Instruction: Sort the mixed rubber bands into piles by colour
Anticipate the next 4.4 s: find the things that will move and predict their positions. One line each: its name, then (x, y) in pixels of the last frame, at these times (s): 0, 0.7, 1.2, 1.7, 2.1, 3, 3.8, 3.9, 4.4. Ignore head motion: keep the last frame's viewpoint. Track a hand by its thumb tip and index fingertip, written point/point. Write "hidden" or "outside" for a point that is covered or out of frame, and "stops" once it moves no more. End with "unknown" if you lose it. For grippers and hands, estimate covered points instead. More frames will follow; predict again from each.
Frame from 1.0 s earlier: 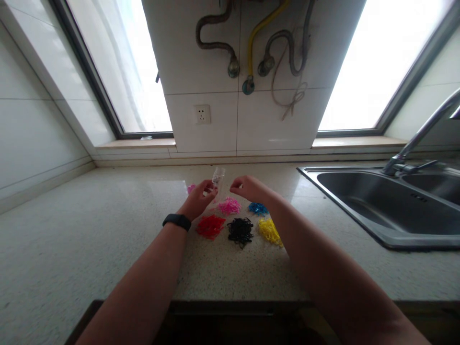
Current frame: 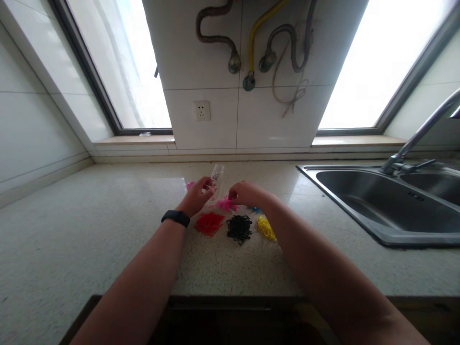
pinch of pink rubber bands: (231, 201) (231, 198) (230, 192) (235, 172) (233, 176) (229, 172) (220, 190) (219, 191) (218, 193)
right hand: (232, 202)/(230, 200) (232, 197)/(229, 197) (230, 190)/(230, 189) (235, 171)/(234, 172) (232, 176)/(231, 177) (231, 171)/(230, 173) (234, 204)/(232, 198) (235, 205)/(232, 199) (236, 204)/(233, 204)

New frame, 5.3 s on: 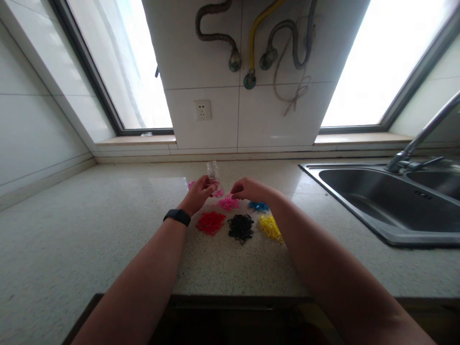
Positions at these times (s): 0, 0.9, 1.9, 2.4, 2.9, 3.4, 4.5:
small clear plastic bottle: (214, 178) (215, 178) (219, 182) (221, 183) (222, 185) (221, 184) (216, 180)
pinch of pink rubber bands: hidden (232, 201) (238, 168) (235, 171) (233, 174) (230, 175) (216, 193)
left hand: (217, 186)/(216, 183) (217, 186)/(216, 184) (221, 194)/(220, 185) (221, 195)/(220, 186) (220, 195)/(219, 185) (221, 195)/(219, 185) (217, 187)/(216, 185)
right hand: (233, 198)/(231, 196) (234, 204)/(235, 205) (235, 170)/(237, 171) (235, 173)/(234, 173) (234, 174)/(230, 175) (232, 172)/(225, 171) (236, 200)/(230, 200)

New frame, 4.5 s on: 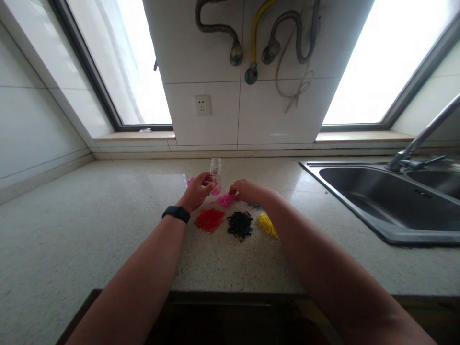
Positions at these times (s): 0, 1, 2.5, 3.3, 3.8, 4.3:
small clear plastic bottle: (215, 176) (215, 177) (220, 181) (221, 177) (234, 173) (243, 175)
pinch of pink rubber bands: (231, 196) (233, 181) (231, 170) hidden hidden hidden
left hand: (216, 184)/(215, 182) (217, 184)/(215, 182) (220, 191)/(219, 183) (221, 188)/(222, 180) (205, 203)/(207, 202) (212, 199)/(211, 200)
right hand: (235, 197)/(229, 197) (233, 182)/(233, 182) (229, 169)/(228, 170) (221, 181)/(223, 179) (233, 176)/(236, 173) (243, 178)/(248, 179)

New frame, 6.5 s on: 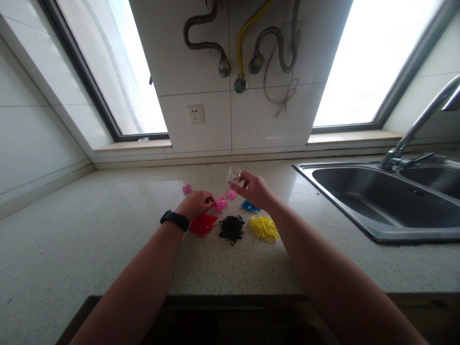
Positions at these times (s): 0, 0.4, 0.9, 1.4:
small clear plastic bottle: (233, 183) (229, 186) (224, 189) (225, 190)
pinch of pink rubber bands: (216, 203) (210, 188) (221, 162) (227, 169)
left hand: (214, 203)/(215, 204) (212, 188)/(212, 191) (222, 165)/(221, 167) (227, 173)/(226, 171)
right hand: (232, 186)/(236, 183) (228, 189)/(233, 186) (222, 194)/(229, 191) (223, 192)/(230, 190)

